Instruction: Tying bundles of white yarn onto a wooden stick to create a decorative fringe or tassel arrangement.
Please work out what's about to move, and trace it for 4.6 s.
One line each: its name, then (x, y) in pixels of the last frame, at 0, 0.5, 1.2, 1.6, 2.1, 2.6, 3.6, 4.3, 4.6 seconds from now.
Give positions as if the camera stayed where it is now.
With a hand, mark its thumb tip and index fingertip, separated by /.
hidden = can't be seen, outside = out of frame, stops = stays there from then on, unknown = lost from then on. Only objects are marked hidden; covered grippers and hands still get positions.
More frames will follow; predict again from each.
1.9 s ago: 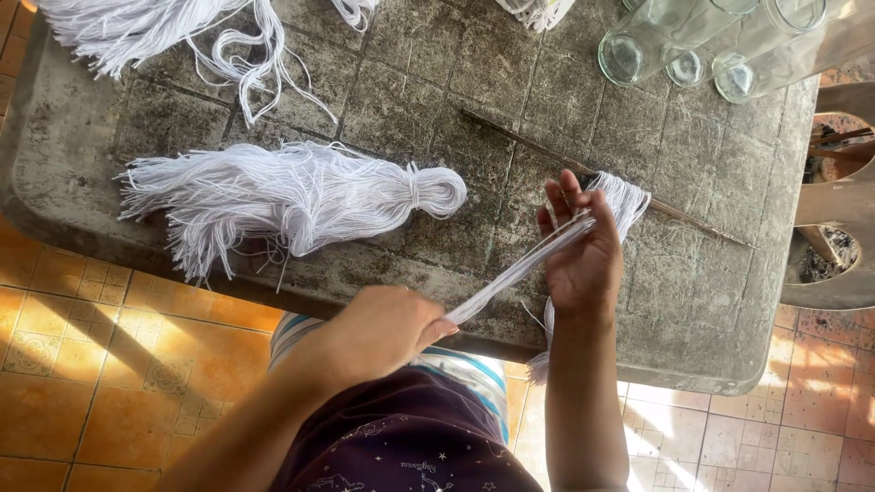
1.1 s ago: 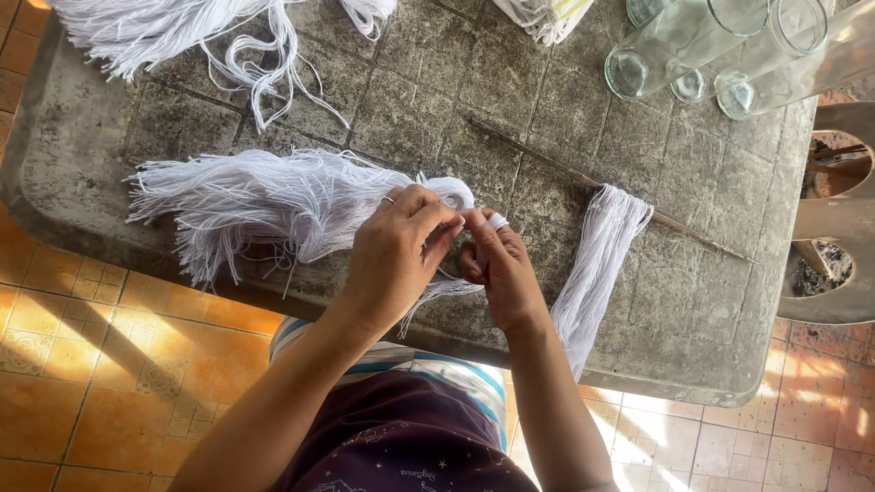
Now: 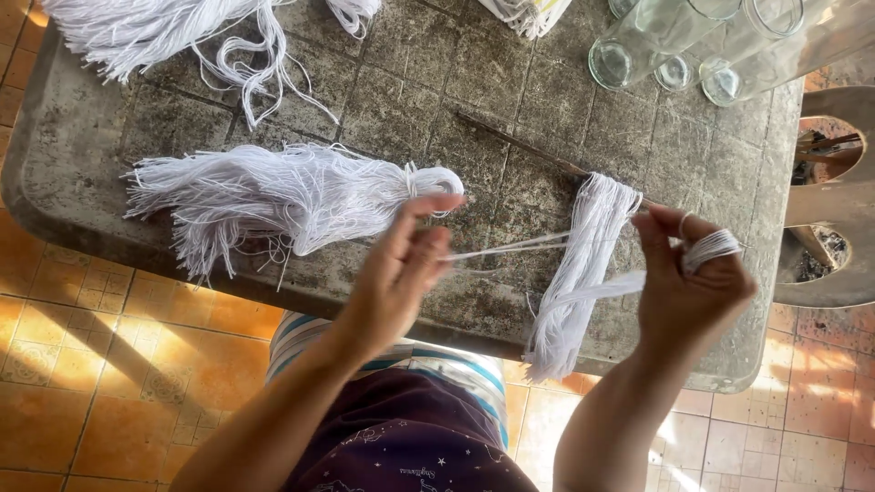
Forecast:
small bundle of white yarn strands: (684, 260) (521, 250) (460, 238) (539, 235) (571, 233) (510, 242) (574, 232) (552, 264) (569, 256)
left hand: (444, 241)/(464, 213) (431, 223)/(432, 207) (400, 233)/(405, 230) (466, 262)/(481, 229) (436, 248)/(448, 228) (438, 223)/(447, 208) (437, 219)/(454, 209) (462, 265)/(459, 253) (466, 269)/(502, 243)
right hand: (632, 217)/(646, 219) (462, 250)/(464, 250) (416, 245)/(433, 234) (480, 230)/(490, 233) (516, 245)/(537, 205) (463, 253)/(456, 251) (542, 250)/(522, 230) (479, 274)/(474, 263) (503, 233)/(507, 225)

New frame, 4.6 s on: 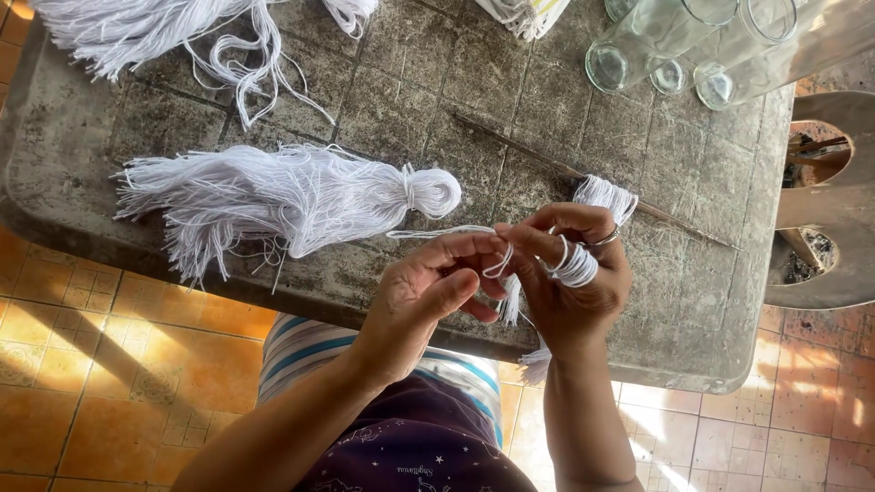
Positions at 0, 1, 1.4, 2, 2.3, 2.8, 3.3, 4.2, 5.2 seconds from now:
small bundle of white yarn strands: (570, 264) (553, 256) (547, 257) (534, 253) (534, 255) (533, 257) (508, 254) (523, 265) (525, 264)
left hand: (468, 277)/(503, 249) (474, 267)/(489, 249) (483, 254)/(482, 250) (483, 265)/(489, 263) (476, 265)/(479, 262) (476, 272)/(473, 273) (451, 249)/(439, 235) (424, 241)/(414, 227) (496, 304)/(490, 311)
right hand: (504, 239)/(508, 231) (487, 269)/(491, 265) (480, 265)/(490, 260) (498, 260)/(488, 265) (492, 263)/(485, 265) (490, 261)/(486, 268) (486, 256)/(472, 261) (470, 263)/(460, 257) (494, 276)/(477, 270)

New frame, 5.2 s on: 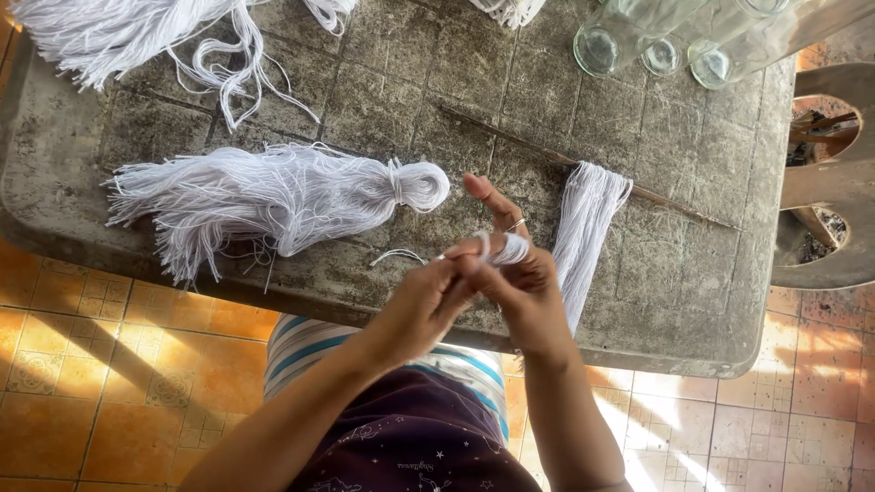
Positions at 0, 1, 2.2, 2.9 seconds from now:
wooden stick with white yarn fringe: (587, 169) (648, 129) (570, 242) (753, 254)
small bundle of white yarn strands: (507, 250) (604, 357) (635, 273) (668, 296)
left hand: (483, 293)/(478, 300) (571, 128)/(587, 105) (435, 240)/(408, 222) (624, 225)/(628, 214)
right hand: (471, 264)/(455, 259) (614, 358)/(601, 346) (641, 277)/(631, 260) (557, 318)/(527, 331)

